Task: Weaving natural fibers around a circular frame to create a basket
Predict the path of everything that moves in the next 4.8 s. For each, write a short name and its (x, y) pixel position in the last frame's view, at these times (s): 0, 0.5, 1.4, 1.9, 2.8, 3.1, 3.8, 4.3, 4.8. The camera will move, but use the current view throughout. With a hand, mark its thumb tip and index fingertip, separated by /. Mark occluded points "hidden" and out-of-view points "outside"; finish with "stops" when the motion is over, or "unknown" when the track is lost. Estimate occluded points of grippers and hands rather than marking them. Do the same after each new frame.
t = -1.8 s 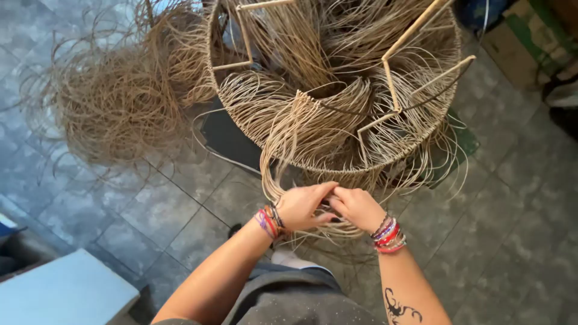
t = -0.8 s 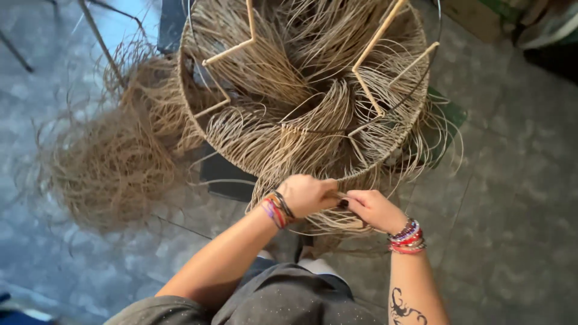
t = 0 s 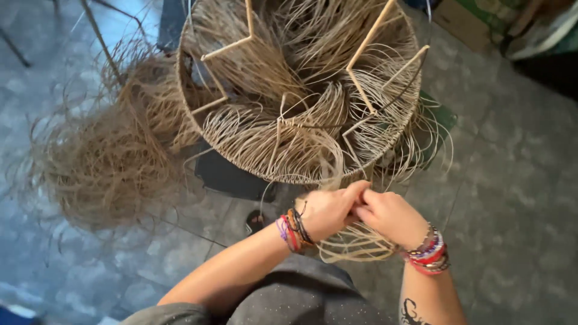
bundle of knotted tan fibers: (348, 206) (350, 196) (273, 161) stops
long tan fiber strand: hidden hidden hidden hidden hidden hidden (106, 137) (79, 111) (74, 104)
left hand: (357, 218)/(366, 184) (328, 218)/(324, 207) (321, 226)/(321, 202) (263, 187)/(270, 180) (136, 157)/(142, 153) (125, 142)/(132, 138) (100, 114)/(110, 110) (101, 155)/(113, 130) (35, 100)/(66, 106)
right hand: (357, 210)/(366, 209) (390, 215)/(394, 214) (356, 222)/(351, 206) (288, 205)/(276, 185) (146, 155)/(140, 143) (145, 126)/(145, 112) (114, 142)/(109, 141) (82, 115)/(82, 126) (115, 134)/(110, 134)

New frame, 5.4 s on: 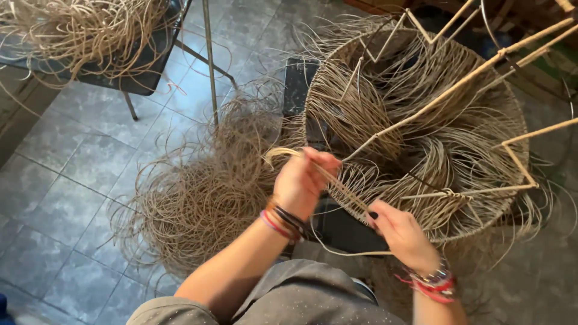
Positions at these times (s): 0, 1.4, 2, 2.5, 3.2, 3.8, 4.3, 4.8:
long tan fiber strand: (348, 194) (384, 208) (388, 212) (392, 216) (403, 213) (395, 225) (407, 250) (411, 252)
left hand: (307, 153)/(317, 160) (392, 209)/(400, 228) (391, 188)/(407, 202) (378, 168)/(386, 193) (405, 212)/(404, 230) (392, 177)/(396, 196) (414, 232)/(428, 235) (418, 244)/(420, 254)
right hand: (376, 215)/(371, 227) (399, 248)/(386, 253) (401, 243)/(386, 250) (429, 244)/(408, 241) (431, 245)/(411, 234) (404, 254)/(386, 258) (412, 252)/(390, 255) (410, 257)/(388, 265)

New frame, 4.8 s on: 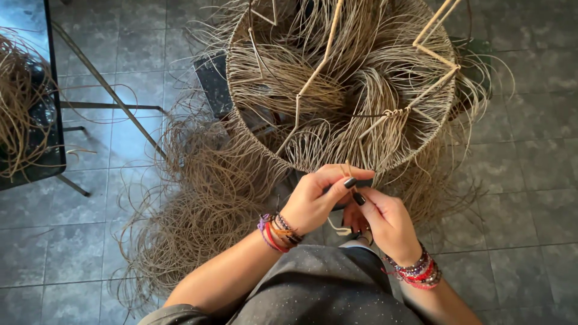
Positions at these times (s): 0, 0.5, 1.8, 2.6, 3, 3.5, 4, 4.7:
long tan fiber strand: (355, 191) (357, 196) (394, 193) (495, 184) (513, 190) (505, 177) (490, 130) (536, 95)
left hand: (354, 183)/(362, 189) (345, 173)/(363, 176) (319, 174)/(320, 175) (485, 209)/(481, 199) (460, 200)/(450, 180) (497, 187)/(485, 162) (439, 146)/(426, 126) (542, 111)/(528, 78)
right hand: (358, 196)/(344, 213) (364, 199)/(351, 205) (473, 220)/(463, 233) (507, 208)/(495, 209) (566, 190)/(557, 196) (562, 174)/(554, 180) (560, 131)/(553, 140) (545, 96)/(538, 101)

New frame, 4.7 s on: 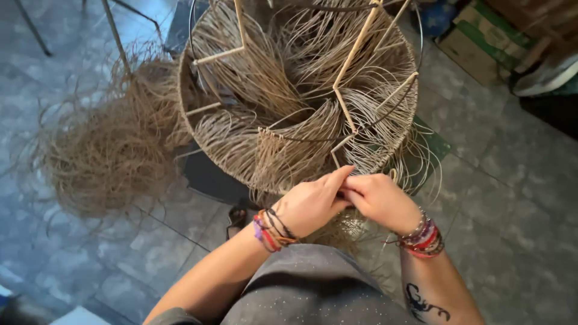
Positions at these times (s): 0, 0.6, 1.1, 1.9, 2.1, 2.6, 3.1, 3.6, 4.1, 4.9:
long tan fiber strand: (343, 188) (354, 187) (330, 167) (319, 147) (307, 121) (317, 147) (316, 148) (312, 150) (310, 152) (312, 157)
left hand: (342, 207)/(347, 167) (352, 196)/(346, 185) (293, 170)/(291, 171) (300, 168)/(304, 151) (296, 160)/(300, 149) (309, 161)/(307, 166) (316, 151)/(316, 152) (311, 148)/(311, 142) (305, 168)/(307, 171) (312, 167)/(313, 173)
right hand: (345, 192)/(342, 194) (358, 187)/(351, 189) (368, 171)/(364, 177) (343, 142)/(333, 143) (328, 129)/(320, 124) (321, 158)/(318, 153) (321, 163)/(322, 165) (324, 157)/(318, 160) (319, 158)/(315, 159) (321, 155)/(316, 156)

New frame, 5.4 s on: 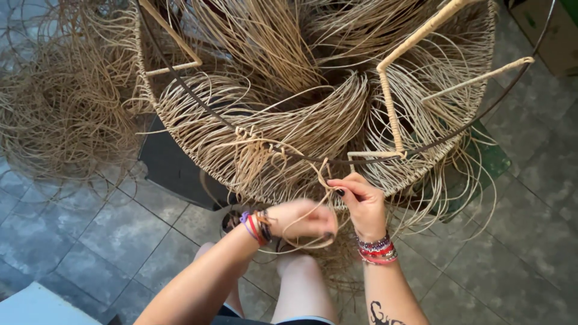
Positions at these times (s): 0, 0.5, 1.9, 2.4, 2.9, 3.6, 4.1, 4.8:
long tan fiber strand: (325, 190) (324, 187) (317, 183) (317, 183) (316, 182) (316, 181) (310, 182) (311, 158)
left hand: (332, 226)/(328, 237) (335, 234)/(330, 243) (321, 228)/(318, 232) (326, 230)/(325, 236) (324, 224)/(323, 229) (318, 212)/(324, 217) (310, 197)/(309, 183) (303, 113)/(305, 115)
right hand: (339, 184)/(331, 180) (335, 184)/(328, 178) (331, 185)/(329, 184) (330, 181)/(328, 182) (329, 180)/(328, 180) (328, 181)/(327, 182) (323, 187)/(324, 187) (322, 190)/(309, 192)

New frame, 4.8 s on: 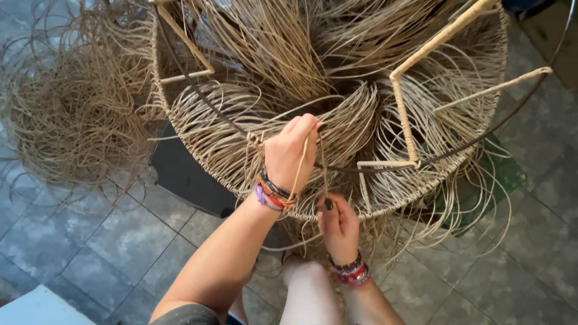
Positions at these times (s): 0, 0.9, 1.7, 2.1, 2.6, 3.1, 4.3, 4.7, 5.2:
bundle of knotted tan fibers: (255, 164) (255, 164) (255, 164) (258, 166) (255, 170) hidden (419, 199) (411, 199) (420, 221)
long tan fiber strand: (323, 169) (323, 180) (328, 183) (324, 177) hidden hidden hidden hidden hidden
left hand: (317, 124)/(319, 126) (296, 103)/(306, 138) (248, 173)/(242, 149) (245, 155)/(250, 145) (255, 158)/(256, 136) (279, 152)/(274, 150) (413, 209)/(409, 192) (431, 239)/(414, 216) (387, 252)/(387, 258)
right hand: (333, 202)/(319, 203) (328, 193)/(329, 219) (325, 196)/(318, 200) (353, 178)/(348, 166) (266, 154)/(272, 149) (384, 174)/(383, 168) (424, 186)/(402, 158) (405, 216)/(419, 192) (399, 244)/(401, 233)

